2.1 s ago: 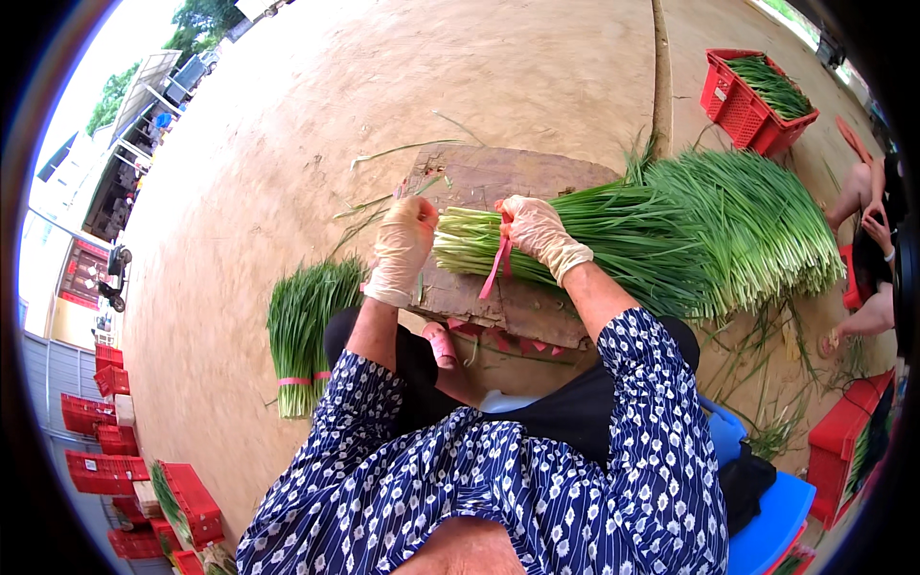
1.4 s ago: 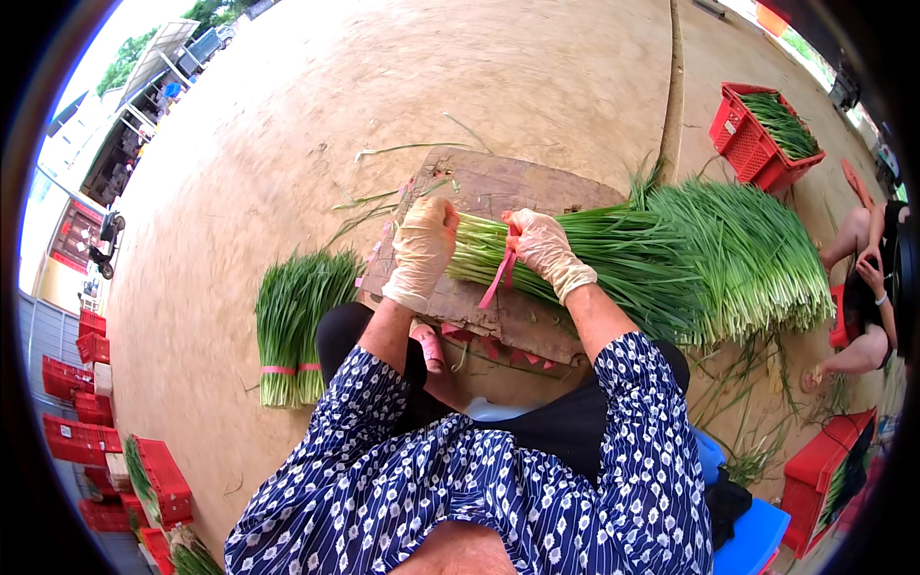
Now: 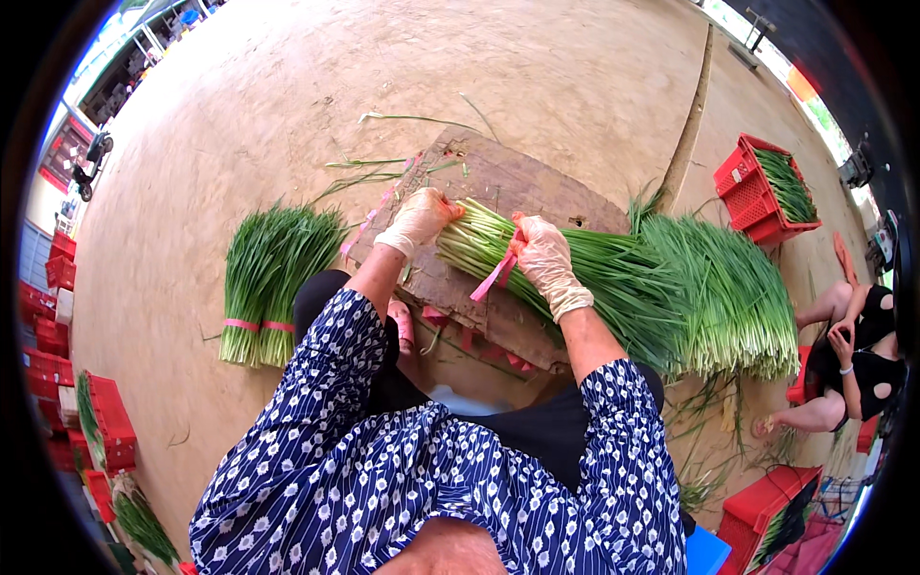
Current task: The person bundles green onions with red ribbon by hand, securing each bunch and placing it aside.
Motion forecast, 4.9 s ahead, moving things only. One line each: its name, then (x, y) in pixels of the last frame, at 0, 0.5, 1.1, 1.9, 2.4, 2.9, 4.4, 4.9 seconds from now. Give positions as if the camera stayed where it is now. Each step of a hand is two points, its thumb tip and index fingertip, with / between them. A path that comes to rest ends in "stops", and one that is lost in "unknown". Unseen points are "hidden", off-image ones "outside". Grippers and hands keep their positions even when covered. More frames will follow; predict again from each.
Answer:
red ribbon: (507, 262) (504, 258) (502, 264) (504, 273) (504, 262) (504, 256) (526, 239) (527, 251)
left hand: (462, 211)/(449, 212) (476, 224)/(468, 218) (470, 232)/(463, 228) (451, 225)/(446, 224) (497, 237)/(485, 232) (466, 228)/(442, 241) (534, 262)/(531, 264) (525, 261)/(513, 255)
right hand: (515, 242)/(517, 225) (511, 239)/(516, 231) (507, 248)/(514, 243) (513, 251)/(517, 239) (507, 246)/(514, 239) (509, 241)/(511, 223) (522, 253)/(527, 248) (519, 243)/(530, 240)

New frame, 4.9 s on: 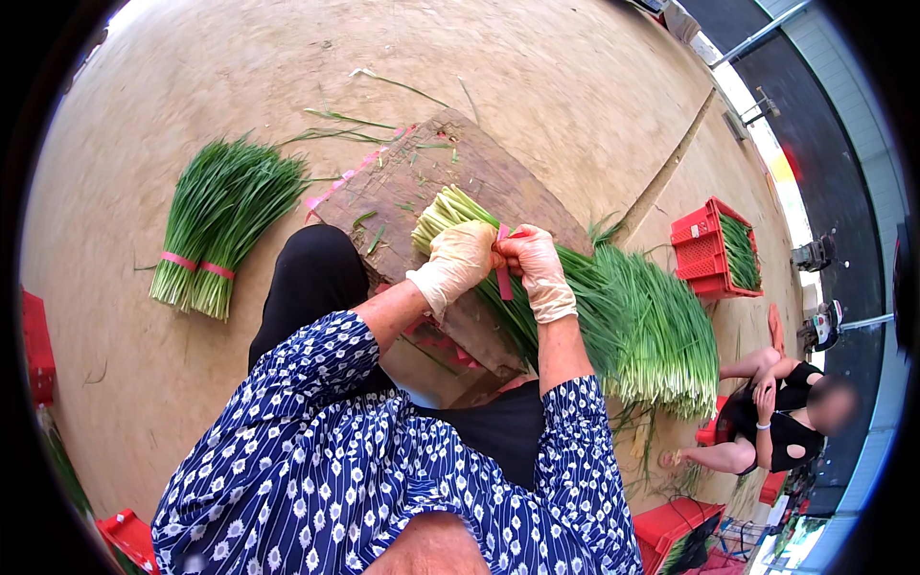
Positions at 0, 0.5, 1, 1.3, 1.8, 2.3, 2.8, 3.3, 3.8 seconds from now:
left hand: (497, 260)/(486, 252) (494, 247)/(482, 248) (495, 250)/(487, 249) (487, 253)/(485, 244) (487, 249)/(481, 246) (493, 258)/(478, 259) (456, 291)/(453, 287) (439, 294)/(434, 286) (471, 276)/(459, 272)
right hand: (495, 242)/(507, 241) (498, 241)/(505, 241) (499, 239)/(502, 242) (509, 238)/(510, 243) (507, 236)/(506, 241) (501, 240)/(507, 248) (496, 255)/(506, 258) (484, 264)/(493, 257) (487, 248)/(497, 250)

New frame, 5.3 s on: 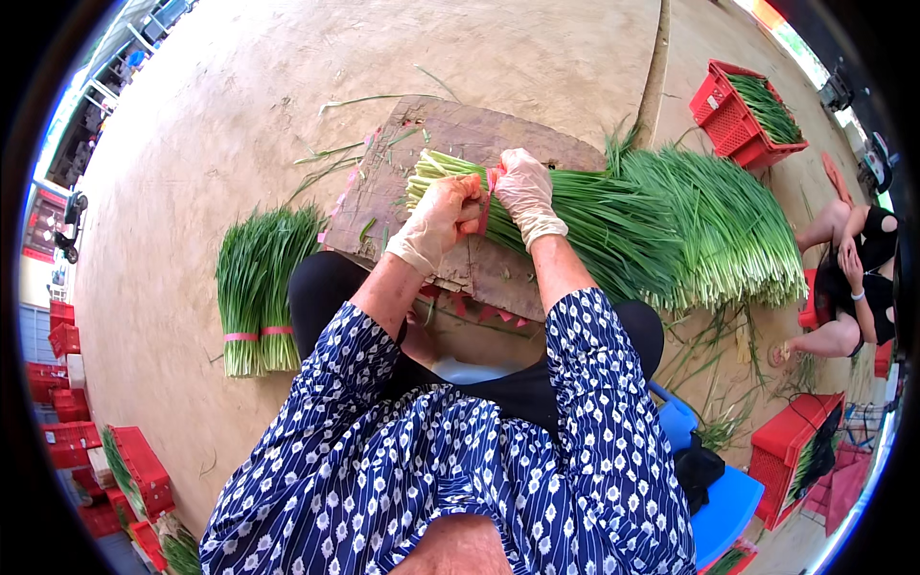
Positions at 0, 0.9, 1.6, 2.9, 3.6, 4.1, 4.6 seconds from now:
red ribbon: (487, 194) hidden (523, 234) (491, 231) stops
left hand: (476, 172)/(478, 185) (550, 252)/(547, 232) (490, 224)/(485, 211) (487, 189)/(479, 183) (489, 193)/(479, 178) (481, 203)/(478, 196) (487, 212)/(485, 192)
right hand: (493, 170)/(503, 168) (474, 185)/(474, 183) (456, 195)/(465, 195) (479, 196)/(485, 204) (482, 207)/(481, 209) (489, 195)/(485, 198) (490, 200)/(488, 199)

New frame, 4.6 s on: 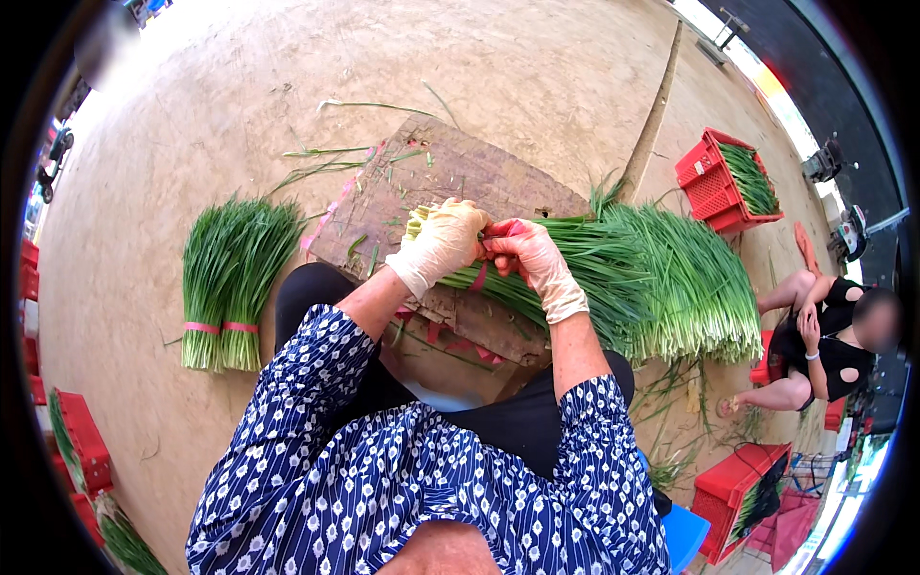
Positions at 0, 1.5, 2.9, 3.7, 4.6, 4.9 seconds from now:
bunch of green onions: (539, 256) (535, 258) (533, 261) (534, 269) (527, 149) (521, 170)
red ribbon: (480, 270) (487, 269) (483, 248) (476, 296) (492, 255) (478, 249)
left hand: (485, 248)/(486, 228) (488, 237)/(493, 229) (483, 222)/(480, 218) (489, 267)/(470, 269) (502, 231)/(498, 185) (511, 208)/(503, 189)
right hand: (491, 238)/(489, 236) (497, 235)/(500, 232) (483, 289)/(484, 287) (493, 288)/(480, 287) (492, 248)/(515, 202) (517, 215)/(509, 201)

